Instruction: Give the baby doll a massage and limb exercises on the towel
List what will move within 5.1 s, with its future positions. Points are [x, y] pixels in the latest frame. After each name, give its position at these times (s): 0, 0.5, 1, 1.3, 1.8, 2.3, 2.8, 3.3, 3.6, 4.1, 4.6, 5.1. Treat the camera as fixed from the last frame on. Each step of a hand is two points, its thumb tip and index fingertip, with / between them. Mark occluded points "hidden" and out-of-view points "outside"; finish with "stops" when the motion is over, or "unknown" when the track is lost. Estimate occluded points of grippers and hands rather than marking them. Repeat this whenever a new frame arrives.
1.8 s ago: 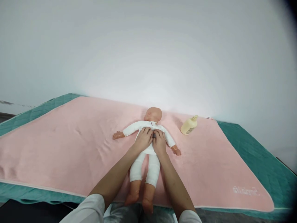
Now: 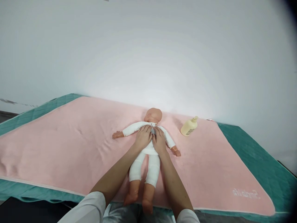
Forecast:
left hand: [151, 133]/[153, 128] [151, 132]/[152, 127] [151, 133]/[152, 127] [151, 141]/[153, 138] [148, 147]/[149, 150] [148, 148]/[150, 147] [150, 146]/[150, 146] [150, 142]/[151, 143] [150, 141]/[151, 143] [149, 140]/[152, 138] [149, 140]/[152, 137] [151, 137]/[153, 134]
right hand: [154, 135]/[153, 127] [154, 133]/[152, 128] [154, 134]/[154, 128] [158, 145]/[155, 141] [155, 150]/[151, 150] [156, 151]/[152, 147] [154, 146]/[150, 147] [157, 144]/[152, 142] [155, 142]/[151, 143] [157, 142]/[153, 139] [155, 141]/[151, 138] [156, 137]/[152, 134]

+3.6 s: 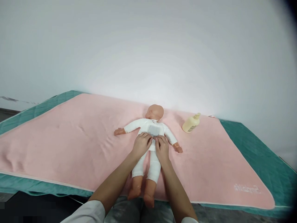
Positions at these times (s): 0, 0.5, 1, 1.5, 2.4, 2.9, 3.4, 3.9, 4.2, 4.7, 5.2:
left hand: [151, 138]/[153, 139] [150, 136]/[153, 135] [151, 137]/[153, 134] [153, 134]/[154, 131] [152, 134]/[154, 128] [152, 129]/[153, 129] [151, 130]/[155, 125] [152, 130]/[154, 128] [150, 130]/[155, 125] [145, 144]/[151, 144] [146, 145]/[151, 148]
right hand: [157, 139]/[153, 140] [159, 139]/[155, 136] [157, 138]/[152, 135] [158, 134]/[154, 131] [157, 133]/[155, 127] [157, 127]/[153, 129] [156, 129]/[154, 125] [154, 128]/[152, 126] [156, 128]/[154, 125] [158, 145]/[153, 145] [156, 144]/[153, 148]

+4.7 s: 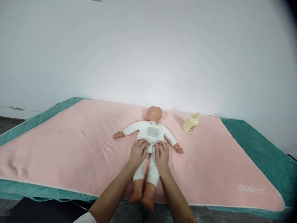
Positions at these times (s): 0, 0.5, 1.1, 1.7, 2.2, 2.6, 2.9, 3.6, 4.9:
left hand: [144, 147]/[150, 146] [146, 147]/[151, 150] [148, 147]/[152, 146] [152, 141]/[151, 145] [149, 138]/[150, 140] [149, 137]/[149, 141] [148, 137]/[150, 140] [149, 138]/[153, 137] [150, 132]/[152, 131]
right hand: [158, 146]/[153, 147] [156, 145]/[153, 150] [155, 146]/[152, 144] [156, 145]/[152, 144] [157, 143]/[152, 141] [154, 141]/[152, 143] [156, 142]/[152, 140] [155, 140]/[152, 137] [156, 135]/[154, 130]

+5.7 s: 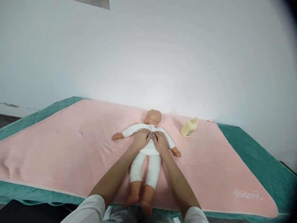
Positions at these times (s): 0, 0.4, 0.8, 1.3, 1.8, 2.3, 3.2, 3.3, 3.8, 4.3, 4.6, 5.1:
left hand: [150, 134]/[151, 134] [149, 135]/[152, 130] [149, 135]/[152, 131] [149, 136]/[152, 130] [146, 148]/[148, 151] [148, 146]/[147, 152] [147, 147]/[149, 149] [148, 147]/[150, 149] [145, 148]/[150, 143] [146, 147]/[150, 144] [149, 141]/[150, 144] [147, 142]/[153, 137]
right hand: [154, 134]/[151, 133] [155, 133]/[152, 130] [154, 132]/[151, 131] [156, 135]/[154, 131] [156, 151]/[151, 152] [154, 150]/[150, 154] [154, 149]/[150, 150] [154, 149]/[150, 149] [154, 150]/[151, 147] [154, 147]/[150, 146] [152, 140]/[150, 144] [155, 141]/[151, 138]

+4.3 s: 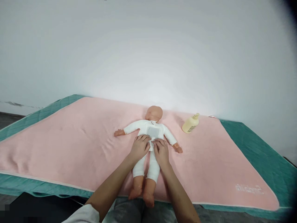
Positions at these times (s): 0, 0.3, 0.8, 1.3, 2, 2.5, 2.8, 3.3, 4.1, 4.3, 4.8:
left hand: [148, 143]/[152, 140] [150, 137]/[151, 140] [148, 138]/[154, 133] [149, 138]/[154, 134] [149, 138]/[153, 131] [150, 138]/[153, 132] [149, 136]/[153, 130] [153, 131]/[153, 130] [153, 132]/[154, 125] stops
right hand: [155, 143]/[151, 142] [154, 136]/[152, 140] [156, 137]/[152, 134] [156, 137]/[152, 135] [155, 137]/[153, 131] [154, 137]/[152, 131] [152, 137]/[153, 129] [154, 129]/[151, 129] [155, 131]/[154, 125] stops

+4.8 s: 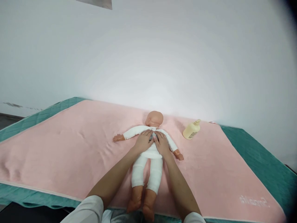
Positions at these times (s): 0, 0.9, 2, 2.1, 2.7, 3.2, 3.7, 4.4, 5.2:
left hand: [153, 137]/[154, 132] [147, 150]/[150, 152] [148, 150]/[152, 150] [148, 150]/[152, 148] [150, 150]/[152, 149] [149, 149]/[151, 143] [150, 149]/[152, 144] [151, 149]/[152, 142] [140, 134]/[146, 136]
right hand: [155, 136]/[153, 132] [160, 152]/[155, 154] [159, 152]/[155, 149] [159, 151]/[155, 149] [160, 150]/[154, 149] [160, 149]/[156, 147] [159, 149]/[155, 148] [159, 149]/[155, 146] [162, 145]/[159, 143]

